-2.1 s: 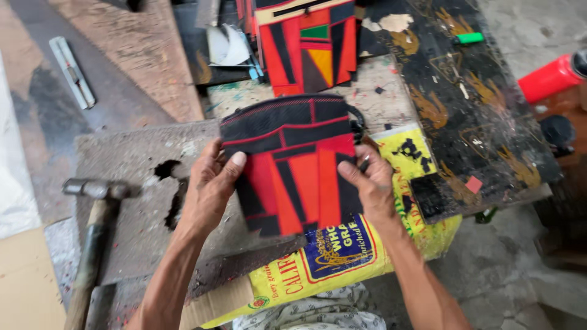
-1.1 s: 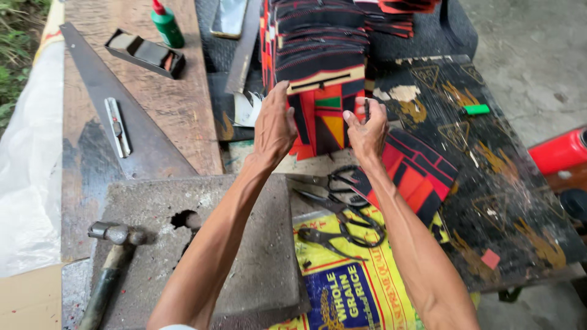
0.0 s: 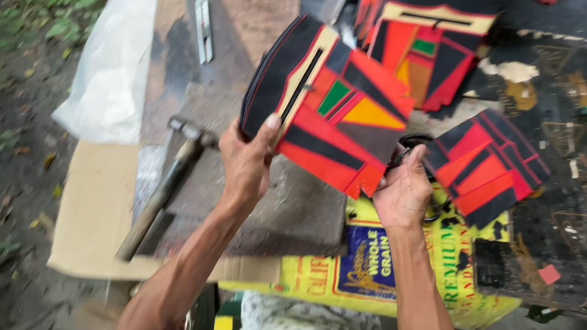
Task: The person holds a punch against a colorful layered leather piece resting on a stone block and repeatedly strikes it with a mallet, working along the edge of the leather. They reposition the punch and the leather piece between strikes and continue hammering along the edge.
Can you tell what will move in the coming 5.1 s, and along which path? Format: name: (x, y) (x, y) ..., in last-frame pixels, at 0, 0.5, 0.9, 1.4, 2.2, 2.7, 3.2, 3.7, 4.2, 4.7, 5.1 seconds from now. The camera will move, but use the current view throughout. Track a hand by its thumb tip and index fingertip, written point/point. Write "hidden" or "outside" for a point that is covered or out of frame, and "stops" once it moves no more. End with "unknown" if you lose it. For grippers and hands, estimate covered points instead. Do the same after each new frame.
multicolored leather piece with zipper: (330, 105) (299, 148) (260, 155) (252, 157) (242, 159) (243, 162) (250, 158) (253, 154) (255, 152) (256, 151) (248, 154)
ball-peen hammer: (167, 183) (188, 159) (153, 173) (170, 163) (174, 163) (180, 169) (178, 171) (178, 167) (178, 163) stops
slim black metal punch: (410, 109) (366, 138) (328, 162) (325, 159) (223, 168) (293, 139) (328, 169) (325, 163) (326, 168) (326, 169) (317, 145)
left hand: (275, 119)/(270, 112) (196, 169)/(178, 161) (182, 179)/(161, 177) (204, 177)/(175, 161) (204, 183)/(176, 157) (204, 184)/(173, 164) (200, 186)/(170, 167) (206, 191)/(175, 167) (200, 183)/(172, 160) (201, 190)/(171, 166) (204, 185)/(174, 166)
right hand: (415, 152)/(388, 142) (340, 162)/(350, 149) (302, 165)/(316, 150) (306, 166)/(324, 151) (217, 168)/(219, 166) (289, 144)/(287, 141) (310, 182)/(327, 163) (308, 178)/(327, 159) (306, 180)/(326, 160) (306, 177)/(328, 160) (298, 154)/(306, 156)

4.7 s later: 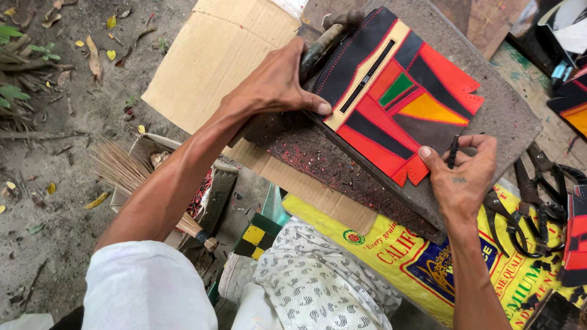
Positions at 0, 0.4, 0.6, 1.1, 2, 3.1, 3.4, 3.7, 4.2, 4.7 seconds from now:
ball-peen hammer: (307, 64) (313, 62) (314, 63) (313, 64) (257, 56) (292, 64) (285, 50) (296, 68) (299, 52) (289, 92)
slim black metal punch: (453, 152) (502, 129) (402, 118) (359, 97) (341, 93) (330, 93) (329, 91) (326, 91) stops
left hand: (324, 107)/(299, 62) (331, 103)/(304, 64) (332, 103)/(304, 65) (330, 99)/(310, 61) (277, 67)/(252, 68) (300, 93)/(273, 83) (298, 75)/(278, 56) (306, 84)/(273, 77) (302, 85)/(269, 79) (315, 106)/(279, 98)
right hand: (424, 149)/(462, 145) (469, 127)/(468, 132) (418, 100)/(404, 112) (347, 99)/(353, 91) (329, 91)/(335, 95) (319, 94)/(327, 92) (318, 93)/(325, 93) stops

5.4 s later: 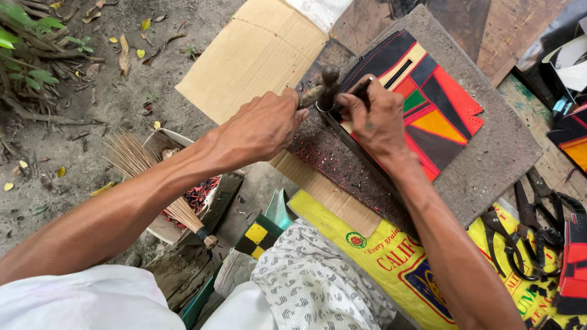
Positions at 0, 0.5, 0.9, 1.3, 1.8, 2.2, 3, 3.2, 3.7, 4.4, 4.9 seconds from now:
ball-peen hammer: (301, 101) (301, 100) (300, 99) (345, 58) (340, 69) (345, 41) (302, 102) (303, 102) (304, 101) (336, 75) (337, 87)
slim black metal punch: (356, 92) (361, 101) (358, 101) (355, 101) (354, 104) (349, 104) (371, 94) (376, 108) (369, 111) (362, 110) (357, 111)
left hand: (307, 111)/(283, 114) (308, 112)/(283, 115) (308, 109)/(284, 113) (347, 85)/(320, 75) (347, 85)/(317, 79) (354, 55)/(327, 48) (305, 113)/(280, 116) (309, 113)/(282, 115) (308, 114)/(285, 113) (340, 96)/(312, 86) (345, 99)/(318, 93)
right hand: (345, 95)/(354, 101) (356, 102)/(355, 104) (350, 103)/(352, 108) (344, 102)/(349, 104) (342, 104)/(349, 106) (340, 105)/(349, 108) (354, 94)/(366, 105) (365, 105)/(367, 109) (360, 110)/(365, 114) (352, 113)/(358, 114) (348, 113)/(356, 111)

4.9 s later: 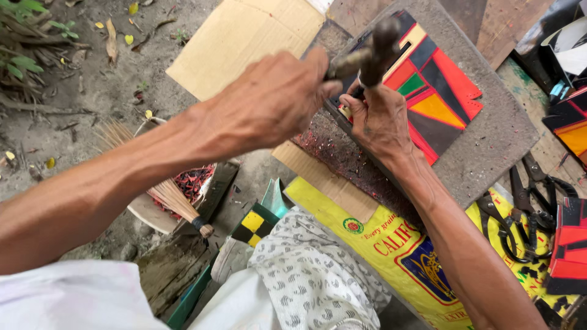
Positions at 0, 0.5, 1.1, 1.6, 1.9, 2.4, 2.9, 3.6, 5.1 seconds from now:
multicolored leather piece with zipper: (407, 89) (407, 89) (407, 89) (407, 89) (407, 89) (407, 89) (407, 89) (407, 89) (386, 79)
ball-peen hammer: (335, 69) (330, 71) (309, 94) (310, 93) (308, 93) (344, 55) (353, 77) (380, 40) (314, 37)
slim black metal punch: (354, 95) (354, 96) (376, 97) (372, 98) (366, 101) (367, 99) (365, 99) (362, 98) (428, 122)
left hand: (343, 81)/(315, 75) (326, 90)/(300, 88) (310, 109)/(287, 104) (313, 109)/(287, 103) (310, 110)/(284, 103) (342, 79)/(317, 73) (363, 96)/(333, 84) (380, 61)/(358, 47) (332, 70)/(307, 45)
right hand: (345, 98)/(353, 96) (342, 99)/(351, 97) (364, 96)/(365, 102) (364, 98)/(364, 103) (355, 103)/(361, 104) (357, 104)/(363, 105) (356, 99)/(360, 99) (350, 102)/(357, 98) (428, 113)/(424, 114)

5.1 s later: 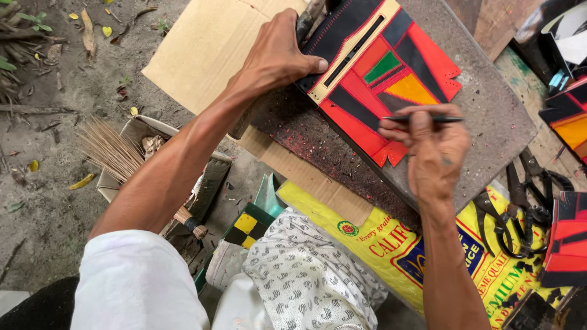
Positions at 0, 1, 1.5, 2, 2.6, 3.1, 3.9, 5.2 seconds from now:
ball-peen hammer: (301, 29) (289, 43) (291, 40) (294, 41) (341, 32) (324, 62) (287, 86) (316, 51)
slim black metal punch: (424, 119) (365, 91) (355, 86) (354, 84) (350, 77) (342, 81) (350, 83) (353, 87)
left hand: (322, 64)/(294, 37) (312, 78)/(283, 49) (309, 70)/(285, 48) (317, 51)/(278, 50) (341, 65)/(320, 44) (329, 79)/(300, 71) (301, 98)/(269, 99) (324, 63)/(301, 59)
right hand: (423, 110)/(420, 110) (355, 87)/(356, 91) (343, 83)/(347, 89) (341, 83)/(345, 86) (337, 83)/(343, 84) (331, 86)/(337, 85) (337, 83)/(343, 87) (339, 89)/(347, 95)

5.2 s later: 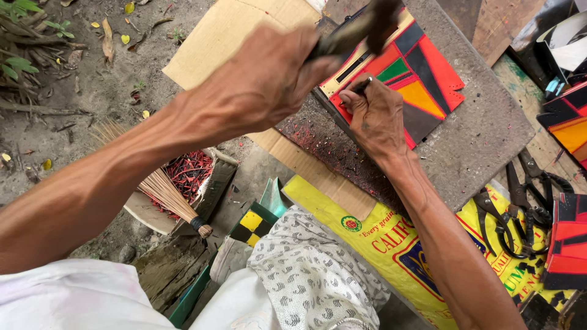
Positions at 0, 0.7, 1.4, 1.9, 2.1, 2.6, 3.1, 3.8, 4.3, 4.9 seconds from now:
ball-peen hammer: (326, 49) (349, 59) (293, 65) (293, 47) (298, 46) (290, 24) (306, 64) (344, 60) (320, 68) (308, 95)
slim black metal punch: (359, 88) (357, 88) (381, 101) (374, 99) (372, 99) (368, 95) (366, 96) (360, 94) (360, 90) (376, 100)
left hand: (332, 59)/(311, 56) (345, 84)/(325, 77) (300, 83)/(278, 84) (320, 63)/(301, 50) (327, 57)/(306, 42) (316, 28)/(296, 8) (322, 76)/(290, 79) (342, 74)/(322, 62) (322, 81)/(297, 75) (308, 110)/(282, 109)
right hand: (345, 90)/(353, 95) (343, 88)/(350, 89) (371, 94)/(370, 102) (364, 97)/(364, 101) (361, 95)/(362, 101) (357, 95)/(358, 99) (352, 96)/(357, 100) (347, 92)/(355, 93) (347, 96)/(355, 96) (368, 97)/(366, 103)

